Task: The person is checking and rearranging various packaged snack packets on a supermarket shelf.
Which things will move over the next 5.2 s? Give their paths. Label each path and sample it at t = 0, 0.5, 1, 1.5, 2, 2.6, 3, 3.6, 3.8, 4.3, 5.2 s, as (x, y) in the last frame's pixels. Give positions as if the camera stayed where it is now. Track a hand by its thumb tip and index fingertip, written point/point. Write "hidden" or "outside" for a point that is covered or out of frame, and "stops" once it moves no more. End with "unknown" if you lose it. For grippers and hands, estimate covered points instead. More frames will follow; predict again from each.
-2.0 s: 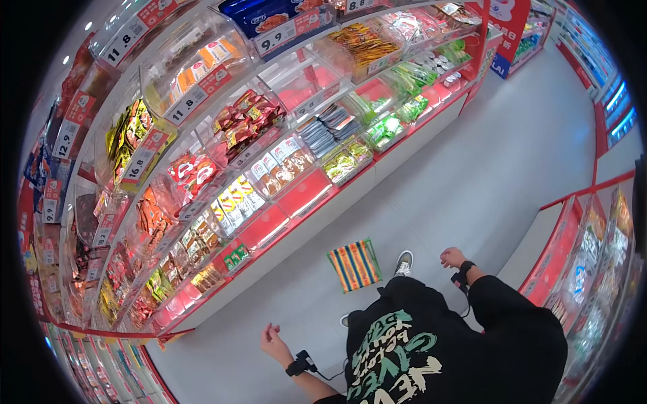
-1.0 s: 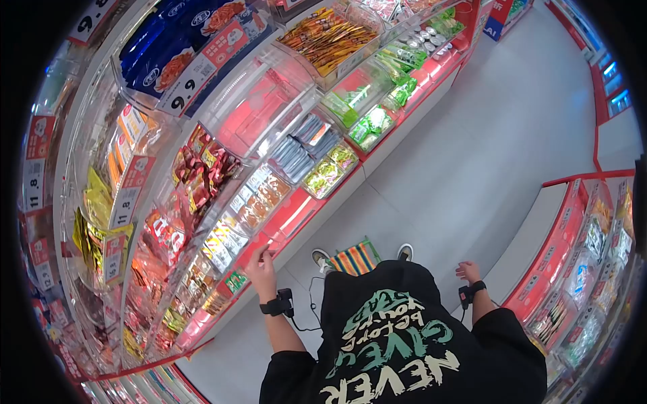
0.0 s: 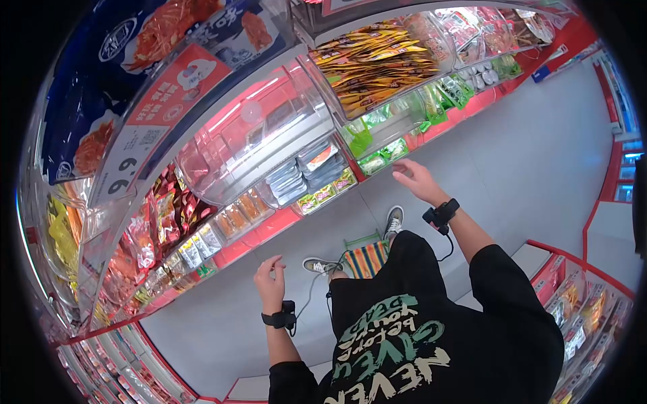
first bunch of spicy snack packets: hidden hidden hidden hidden hidden (316, 175) (315, 172) (314, 175) (316, 187) (316, 211) (336, 220)
left hand: (277, 262)/(279, 257) (176, 275)/(171, 265) (264, 212)/(256, 204) (265, 216)/(258, 203) (265, 216)/(258, 203) (265, 218)/(260, 207) (299, 235)/(302, 231) (317, 230)/(318, 232) (318, 232)/(319, 234) (318, 230)/(320, 228) (323, 232)/(322, 226)
right hand: (395, 175)/(395, 163) (338, 153)/(340, 128) (338, 150)/(334, 136) (338, 151)/(342, 141) (340, 151)/(343, 138) (336, 179)/(332, 176) (333, 174)/(333, 174) (321, 172)/(321, 170) (322, 185)/(320, 179) (343, 216)/(335, 220) (355, 235)/(346, 238)

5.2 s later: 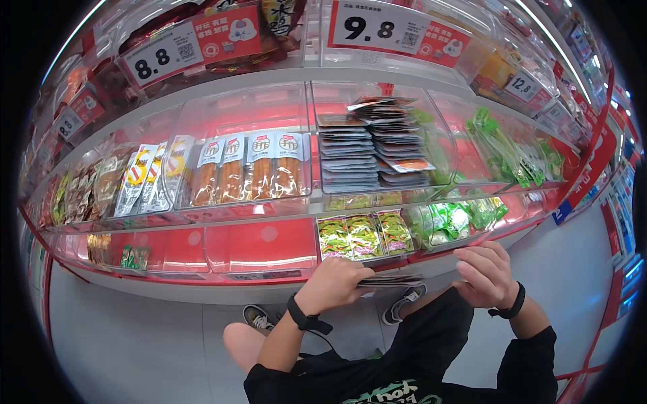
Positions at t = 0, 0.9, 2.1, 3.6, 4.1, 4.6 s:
first bunch of spicy snack packets: (386, 281) (279, 244) (264, 247) stops
second bunch of spicy snack packets: (382, 106) (382, 106) (365, 108) (372, 109) (413, 146) (377, 278)
left hand: (364, 289)/(368, 276) (278, 252)/(272, 235) (323, 265)/(321, 261) (346, 279)/(341, 277) (356, 273)/(357, 255) (358, 286)/(366, 269)
right hand: (459, 277)/(459, 265) (462, 245)/(452, 232) (390, 130)/(366, 88) (402, 121)/(398, 120) (461, 166)/(451, 150) (414, 297)/(408, 286)

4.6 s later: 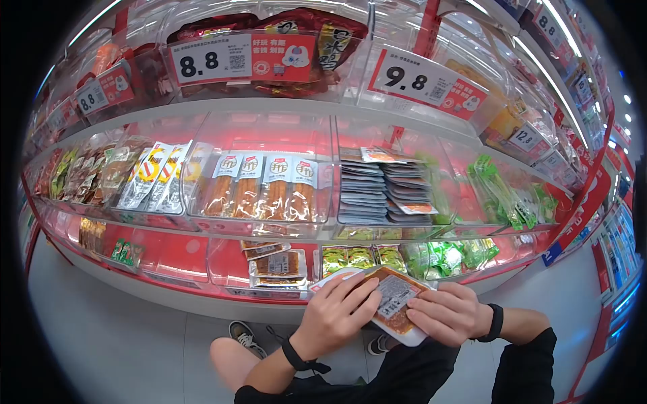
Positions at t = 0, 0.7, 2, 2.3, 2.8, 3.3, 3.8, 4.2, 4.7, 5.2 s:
second bunch of spicy snack packets: (389, 301) (271, 263) (261, 257) stops
third bunch of spicy snack packets: (384, 157) (384, 157) (379, 151) (381, 148) (386, 159) (397, 219) (370, 302) (299, 274) (278, 250) (276, 251)
fourth bunch of spicy snack packets: hidden hidden hidden hidden hidden (413, 173) (413, 173) (413, 173) (389, 163) (384, 161)
left hand: (365, 309)/(376, 294) (276, 285)/(273, 261) (348, 313)/(348, 305) (348, 312)/(346, 305) (345, 298)/(342, 293) (352, 289)/(322, 268) (343, 311)/(359, 293) (271, 285)/(284, 268) (298, 283)/(295, 257) (308, 285)/(307, 269)
right hand: (418, 320)/(414, 310) (421, 296)/(412, 283) (402, 170)/(384, 140) (402, 155)/(387, 127) (417, 178)/(410, 168) (450, 233)/(446, 225) (405, 323)/(396, 314) (407, 192)/(400, 164) (400, 172)/(391, 147) (400, 162)/(397, 149)

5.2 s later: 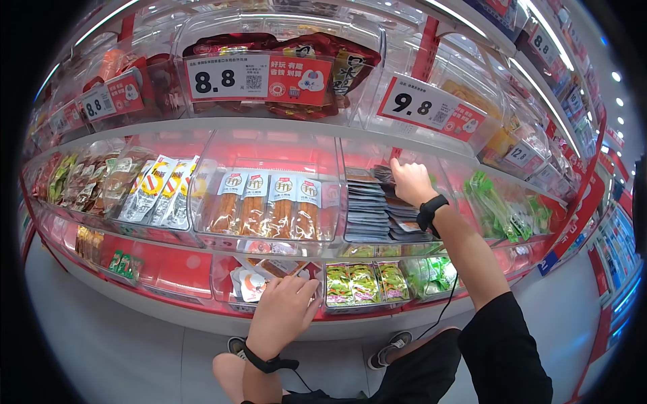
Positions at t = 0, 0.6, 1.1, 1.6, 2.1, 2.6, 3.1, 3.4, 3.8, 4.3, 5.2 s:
fourth bunch of spicy snack packets: (389, 182) (432, 207) (443, 210) (422, 250) (408, 261) (398, 287) (328, 296) (297, 292) (286, 299) (277, 292) (283, 274)
left hand: (317, 301)/(316, 285) (361, 301)/(364, 290) (392, 295)/(396, 264) (404, 272)/(415, 265) (387, 270)/(396, 263) (369, 294)/(378, 291) (284, 306)/(291, 296) (258, 302)/(263, 285) (253, 311)/(254, 289) (236, 306)/(241, 284) (260, 287)/(266, 272)
right hand: (401, 181)/(398, 169) (442, 235)/(439, 225) (460, 240)/(460, 233) (443, 303)/(443, 298) (433, 295)/(425, 287) (422, 313)/(408, 312) (344, 328)/(323, 325) (313, 318)/(290, 313) (303, 325)/(280, 306) (290, 313)/(267, 287) (374, 267)/(371, 259)

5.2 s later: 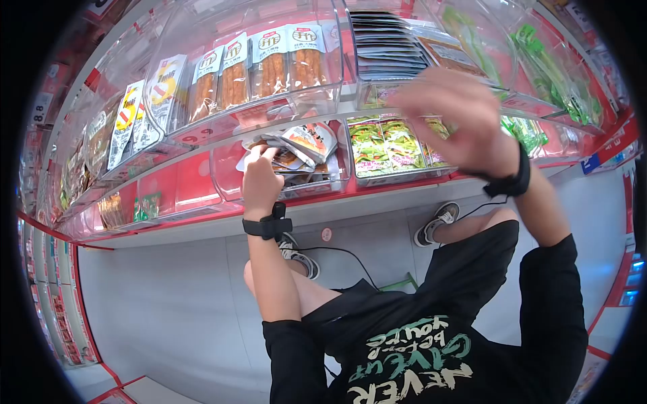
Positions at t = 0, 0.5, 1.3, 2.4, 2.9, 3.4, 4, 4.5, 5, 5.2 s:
fifth bunch of spicy snack packets: (445, 53) (445, 53) (445, 53) (445, 53) (445, 53) (445, 53) (448, 44) (463, 30) (456, 16) (439, 16)
small round pink-and-white tag: (327, 234) (327, 234) (326, 235) hidden (420, 227) (454, 28) hidden hidden hidden hidden
left hand: (272, 172)/(275, 151) (267, 181)/(262, 166) (330, 230)/(320, 234) (336, 230)/(329, 231) (426, 223)/(425, 221) (445, 23)/(435, 7) (449, 77)/(439, 58) (468, 76)/(440, 44) (447, 58)/(437, 34) (435, 38)/(414, 28)
right hand: (410, 115)/(402, 101) (435, 57)/(429, 41) (436, 59)/(441, 42) (432, 60)/(432, 41) (456, 39)/(460, 48) (474, 40)/(470, 37) (450, 49)/(459, 48) (497, 24)/(475, 18) (505, 25)/(469, 15) (478, 26)/(465, 20)

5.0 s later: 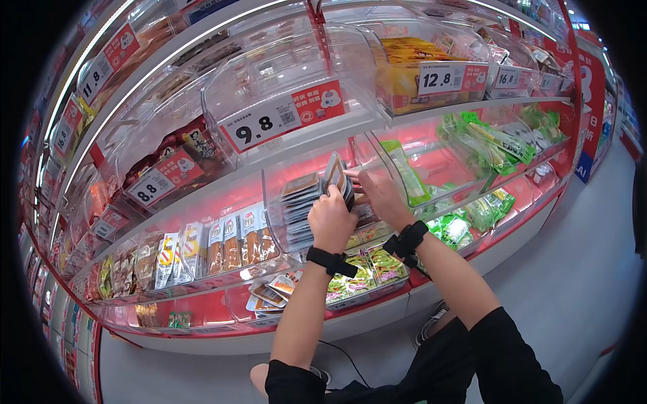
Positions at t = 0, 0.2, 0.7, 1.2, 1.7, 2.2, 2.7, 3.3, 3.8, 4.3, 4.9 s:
fifth bunch of spicy snack packets: (339, 180) (333, 182) (332, 193) (329, 194) (319, 193) (325, 211) (330, 213) (305, 217) (246, 256) (260, 333) (270, 284)
left hand: (348, 210)/(335, 197) (336, 199)/(322, 198) (332, 199)/(323, 200) (321, 202)/(316, 194) (309, 212)/(300, 208) (319, 239)/(313, 235) (333, 232)/(322, 221) (300, 230)/(290, 221) (223, 304)/(219, 289) (240, 358)/(242, 352) (251, 292)/(254, 288)
right hand: (361, 173)/(348, 172) (355, 179)/(354, 172) (357, 205)/(360, 189) (350, 211)/(355, 174) (345, 211)/(353, 156) (344, 215)/(346, 162) (344, 220)/(341, 167) (340, 221)/(339, 168) (339, 214)/(343, 169) (345, 217)/(348, 199) (347, 189)/(353, 178)

